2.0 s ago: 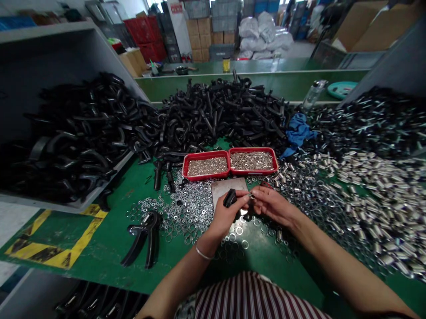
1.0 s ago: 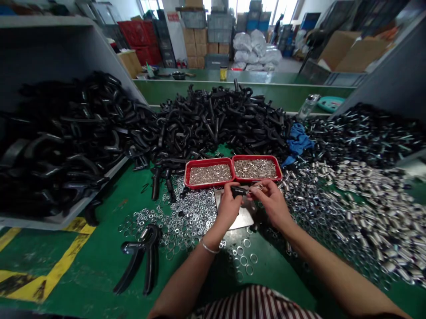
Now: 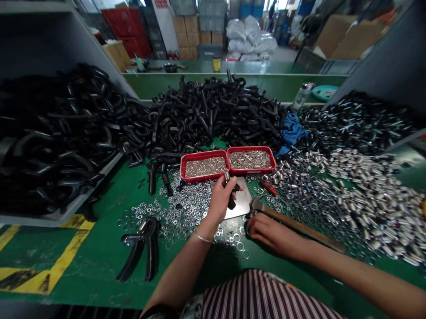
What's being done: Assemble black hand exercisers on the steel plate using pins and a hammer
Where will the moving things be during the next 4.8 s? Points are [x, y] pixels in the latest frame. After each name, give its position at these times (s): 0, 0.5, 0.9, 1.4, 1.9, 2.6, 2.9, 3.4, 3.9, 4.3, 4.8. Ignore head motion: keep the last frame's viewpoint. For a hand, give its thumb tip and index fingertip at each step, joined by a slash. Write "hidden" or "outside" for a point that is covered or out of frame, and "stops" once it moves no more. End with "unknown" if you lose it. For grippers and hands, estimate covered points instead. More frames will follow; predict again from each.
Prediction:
black exerciser handle with spring: [231, 193] [231, 189] [238, 201] [239, 192] [232, 191] [232, 193] [233, 197] [233, 182] [232, 184] [235, 186] [235, 188]
adjusting screw with black knob: hidden hidden hidden hidden [305, 149] [246, 179] [243, 187] [240, 187] stops
left hand: [235, 176]/[235, 178] [232, 179]/[232, 180] [240, 184]/[239, 187] [239, 175]/[239, 179] [231, 170]/[232, 174] [228, 172]/[231, 174] [238, 176]/[238, 179] [238, 178]/[237, 181] [235, 177]/[237, 178] [237, 178]/[238, 178] [233, 179]/[234, 181]
right hand: [252, 231]/[252, 234] [238, 188]/[237, 187] [242, 189]/[237, 200] [303, 154]/[299, 155] [300, 155]/[301, 153] [250, 182]/[253, 178] [248, 190]/[245, 185] [240, 185]/[243, 195] [240, 191]/[243, 196] [243, 186]/[242, 205] [237, 194]/[243, 196]

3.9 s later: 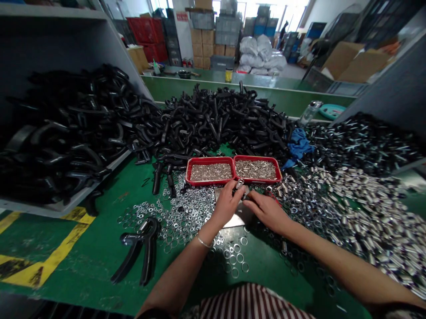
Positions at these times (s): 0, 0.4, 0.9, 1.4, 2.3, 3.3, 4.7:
black exerciser handle with spring: [240, 192] [242, 195] [242, 198] [245, 201] [241, 208] [239, 206] [258, 220]
wooden-handled hammer: hidden hidden hidden hidden [296, 228] [278, 214] [305, 223]
left hand: [243, 186]/[244, 187] [244, 188]/[245, 187] [240, 187]/[241, 190] [248, 205]/[245, 204] [251, 171]/[255, 169] [243, 216]/[240, 189] [186, 145]/[189, 135]
right hand: [246, 201]/[248, 206] [249, 196]/[246, 215] [244, 203]/[248, 206] [253, 215]/[255, 220] [287, 225]/[286, 223] [264, 208]/[266, 211] [263, 194]/[257, 200]

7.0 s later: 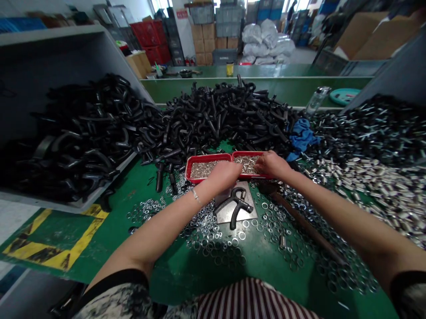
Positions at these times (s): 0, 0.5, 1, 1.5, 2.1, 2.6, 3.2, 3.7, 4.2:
wooden-handled hammer: [304, 222] [304, 222] [304, 222] [304, 222] [300, 215] [303, 220] [292, 216] [293, 216] [315, 202]
left hand: [241, 174]/[238, 174] [244, 163]/[244, 165] [247, 163]/[249, 163] [235, 192]/[234, 195] [240, 197]/[238, 199] [241, 211]/[244, 201] [241, 209]/[243, 198] [240, 207]/[235, 184] [236, 204]/[231, 194]
right hand: [256, 165]/[258, 166] [254, 158]/[254, 161] [250, 188]/[252, 191] [246, 187]/[247, 190] [279, 204]/[288, 200] [283, 206]/[286, 204] [273, 203]/[277, 211] [273, 198]/[269, 204] [280, 198]/[282, 197]

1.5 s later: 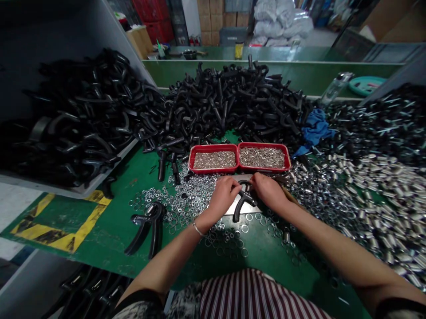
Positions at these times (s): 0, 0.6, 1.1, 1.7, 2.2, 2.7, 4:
wooden-handled hammer: [293, 200] [308, 211] [310, 216] [300, 213] [301, 213] [324, 199] [324, 199]
red-handled tool: hidden [281, 199] [281, 199] [281, 199] [281, 199] [281, 199] [251, 172]
left hand: [240, 186]/[238, 188] [245, 191]/[242, 192] [245, 204]/[249, 195] [245, 202]/[248, 191] [245, 201]/[240, 177] [241, 198]/[235, 187] [240, 197]/[236, 186]
right hand: [252, 180]/[253, 183] [286, 199]/[295, 196] [289, 201]/[293, 200] [281, 198]/[283, 206] [282, 193]/[276, 199] [287, 193]/[289, 193] [251, 176]/[253, 177]

